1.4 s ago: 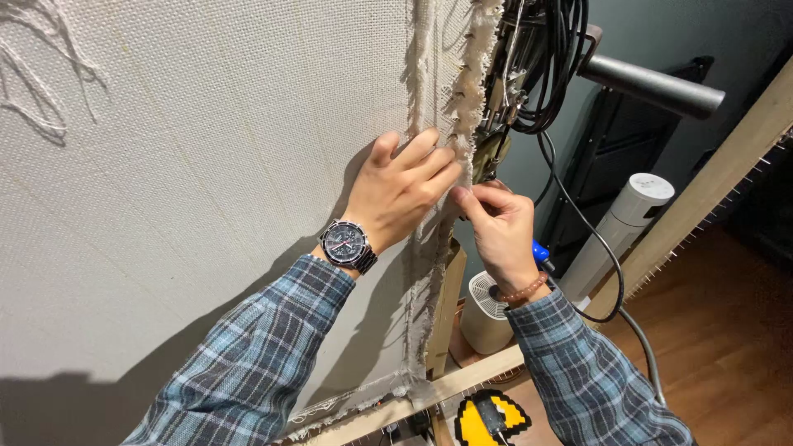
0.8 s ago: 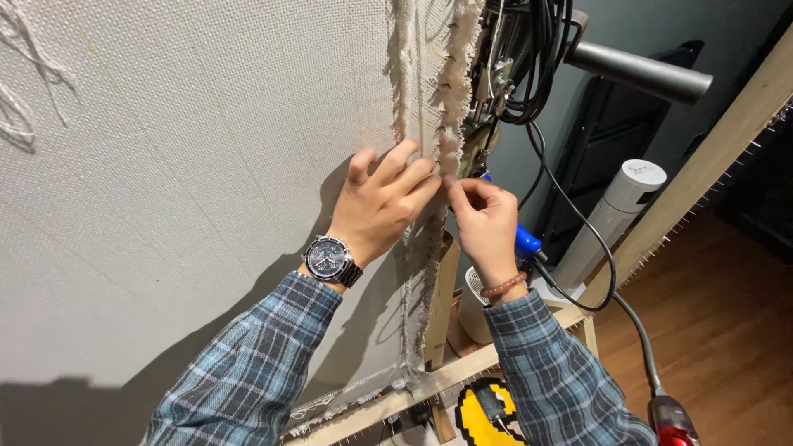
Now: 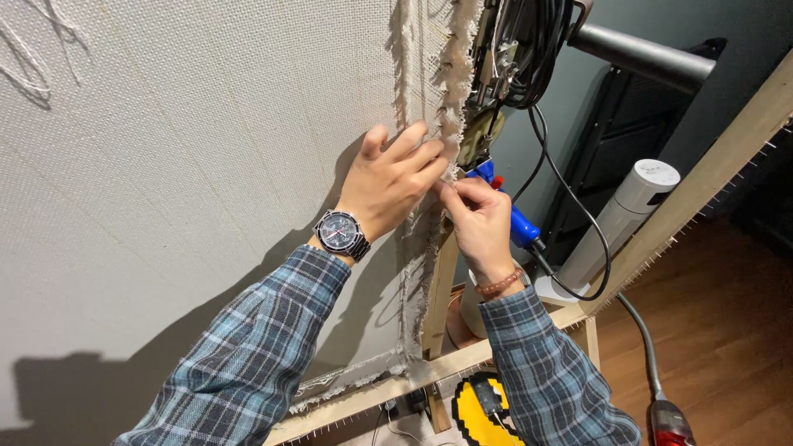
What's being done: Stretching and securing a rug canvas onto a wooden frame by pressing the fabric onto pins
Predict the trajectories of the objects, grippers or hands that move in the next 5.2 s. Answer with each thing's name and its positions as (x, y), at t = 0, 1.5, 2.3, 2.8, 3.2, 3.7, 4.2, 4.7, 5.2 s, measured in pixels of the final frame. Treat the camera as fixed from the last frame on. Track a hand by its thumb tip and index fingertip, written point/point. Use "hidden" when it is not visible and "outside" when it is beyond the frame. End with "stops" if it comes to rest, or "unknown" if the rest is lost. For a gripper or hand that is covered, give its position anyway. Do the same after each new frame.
white woven rug canvas: (223, 183) (237, 188) (225, 185) (226, 192) (231, 206) (229, 207) (234, 204) (233, 215) (229, 209)
left hand: (435, 165)/(438, 162) (434, 179)/(433, 179) (419, 180)/(429, 181) (424, 180)/(431, 184) (429, 191)/(434, 192) (426, 191)/(436, 187) (426, 196)/(431, 196) (425, 203)/(432, 200) (427, 204)/(432, 200)
right hand: (441, 187)/(439, 198) (436, 203)/(433, 207) (442, 196)/(436, 197) (444, 196)/(437, 196) (435, 211)/(430, 212) (438, 205)/(435, 203) (444, 206)/(436, 208) (431, 219)/(433, 226) (438, 217)/(436, 215)

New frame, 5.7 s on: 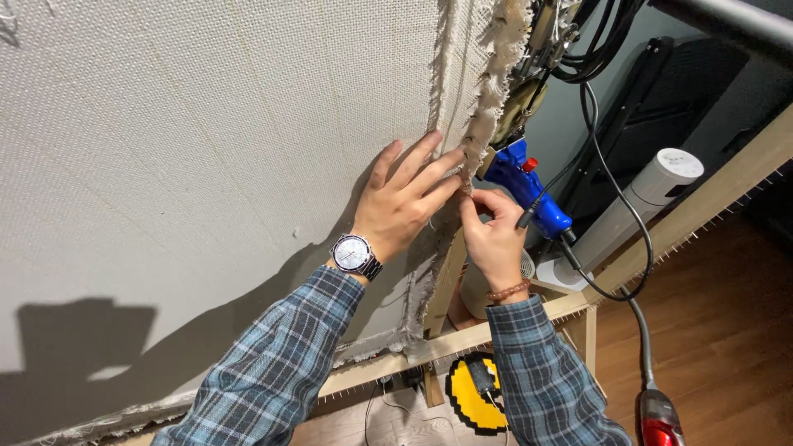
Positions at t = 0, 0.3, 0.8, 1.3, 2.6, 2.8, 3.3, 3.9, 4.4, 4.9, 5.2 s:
white woven rug canvas: (238, 171) (237, 178) (239, 182) (241, 177) (238, 185) (242, 182) (245, 179) (242, 190) stops
left hand: (449, 185)/(458, 176) (448, 193)/(450, 192) (454, 197)/(459, 193) (453, 194)/(454, 192) (447, 207)/(451, 208) (445, 207)/(450, 209) (438, 211)/(448, 209) (447, 220)/(449, 217) (444, 220)/(449, 218) (434, 227)/(444, 220) (440, 230)/(443, 228)
right hand: (466, 198)/(461, 195) (473, 199)/(467, 199) (457, 213)/(457, 218) (460, 210)/(459, 213) (460, 223)/(453, 223) (459, 220)/(452, 218) (461, 219)/(461, 217) (451, 235)/(451, 236) (459, 232)/(452, 231) (459, 227)/(456, 224) (451, 237)/(452, 229)

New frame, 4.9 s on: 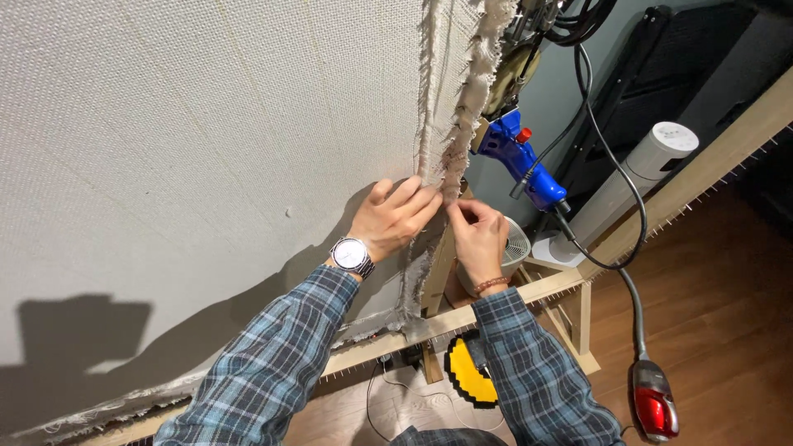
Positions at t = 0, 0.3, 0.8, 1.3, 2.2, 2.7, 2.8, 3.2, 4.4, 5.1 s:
white woven rug canvas: (232, 167) (230, 174) (233, 180) (232, 177) (239, 180) (238, 189) (236, 189) (230, 192) (190, 209) (215, 205)
left hand: (427, 203)/(437, 196) (433, 207)/(435, 205) (434, 203)/(437, 204) (431, 209)/(435, 206) (432, 218)/(433, 216) (421, 221)/(432, 195) (397, 233)/(397, 204) (390, 241)/(359, 204) (138, 242)/(40, 263) (431, 211)/(437, 203)
right hand: (452, 203)/(448, 200) (444, 214)/(446, 206) (447, 216)/(441, 210) (448, 214)/(445, 209) (439, 219)/(439, 211) (440, 220)/(446, 217) (435, 224)/(442, 220) (437, 225)/(441, 220) (437, 216)/(446, 204) (440, 217)/(443, 207)

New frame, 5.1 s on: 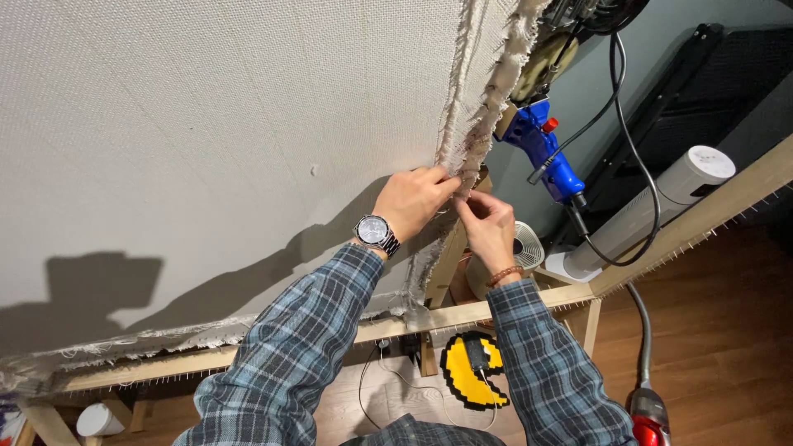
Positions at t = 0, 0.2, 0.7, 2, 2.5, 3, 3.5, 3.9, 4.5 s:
white woven rug canvas: (245, 156) (245, 157) (249, 157) (261, 160) (260, 160) (262, 169) stops
left hand: (447, 191)/(454, 184) (449, 191)/(451, 190) (444, 188)/(446, 192) (452, 189)/(450, 191) (438, 197)/(445, 196) (447, 198)/(449, 199) (449, 199)/(451, 197) (435, 207)/(443, 202) (441, 207)/(444, 205)
right hand: (455, 199)/(459, 190) (455, 203)/(458, 195) (455, 203)/(452, 202) (466, 198)/(464, 196) (465, 198)/(463, 198) (452, 213)/(449, 214) (460, 208)/(457, 214) (456, 206)/(458, 211) (453, 217)/(451, 222)

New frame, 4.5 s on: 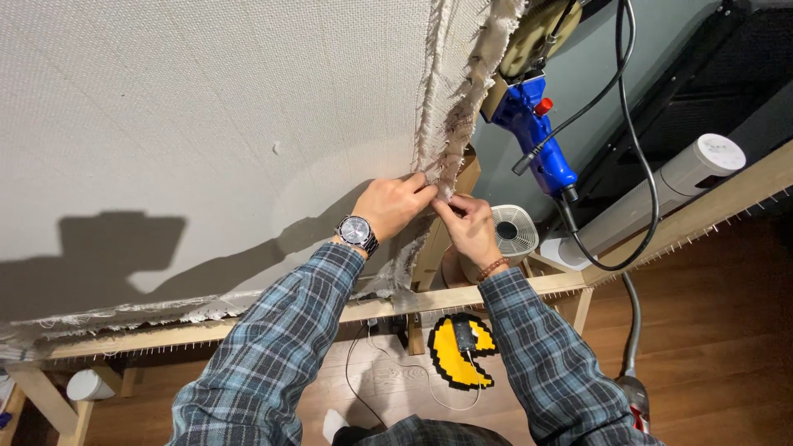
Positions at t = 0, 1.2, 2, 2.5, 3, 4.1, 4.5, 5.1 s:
white woven rug canvas: (228, 149) (226, 152) (242, 143) (296, 215) (320, 262) (310, 267) stops
left hand: (423, 192)/(427, 190) (356, 204)/(310, 171) (418, 213)/(425, 202) (431, 223)/(426, 211) (438, 222)/(432, 220) (427, 230)/(426, 227) (430, 224)/(420, 229) (424, 231)/(429, 231)
right hand: (436, 203)/(434, 209) (433, 214)/(439, 212) (430, 211)/(430, 219) (431, 224)/(434, 227) (433, 228)/(458, 244) (427, 234)/(452, 251) (431, 243)/(451, 264) (437, 233)/(456, 253)

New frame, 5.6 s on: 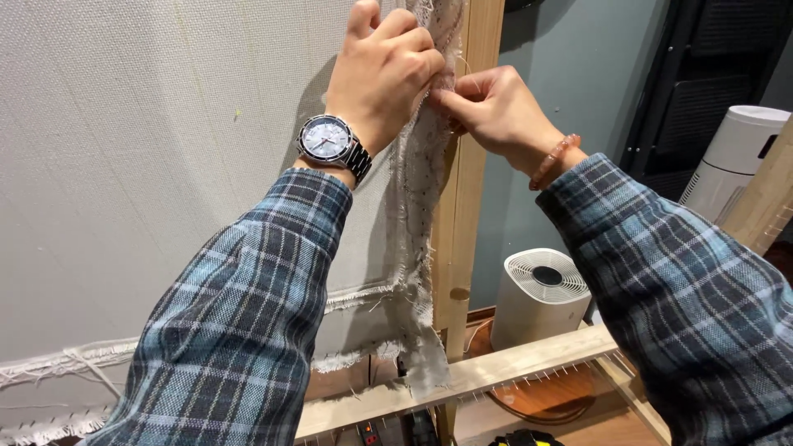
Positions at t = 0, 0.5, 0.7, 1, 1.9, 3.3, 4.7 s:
white woven rug canvas: (213, 180) (220, 175) (223, 175) (221, 180) (228, 181) (221, 192) (227, 204)
left hand: (430, 62)/(420, 81) (426, 61)/(422, 78) (429, 92)/(429, 92) (430, 94)/(428, 100) (417, 88)/(423, 103) (415, 109)/(414, 129) (411, 135)/(412, 147)
right hand: (428, 90)/(483, 115) (445, 95)/(493, 110) (438, 94)/(482, 117) (426, 120)/(468, 140) (447, 120)/(480, 138) (434, 142)/(478, 159) (429, 163)/(472, 186)

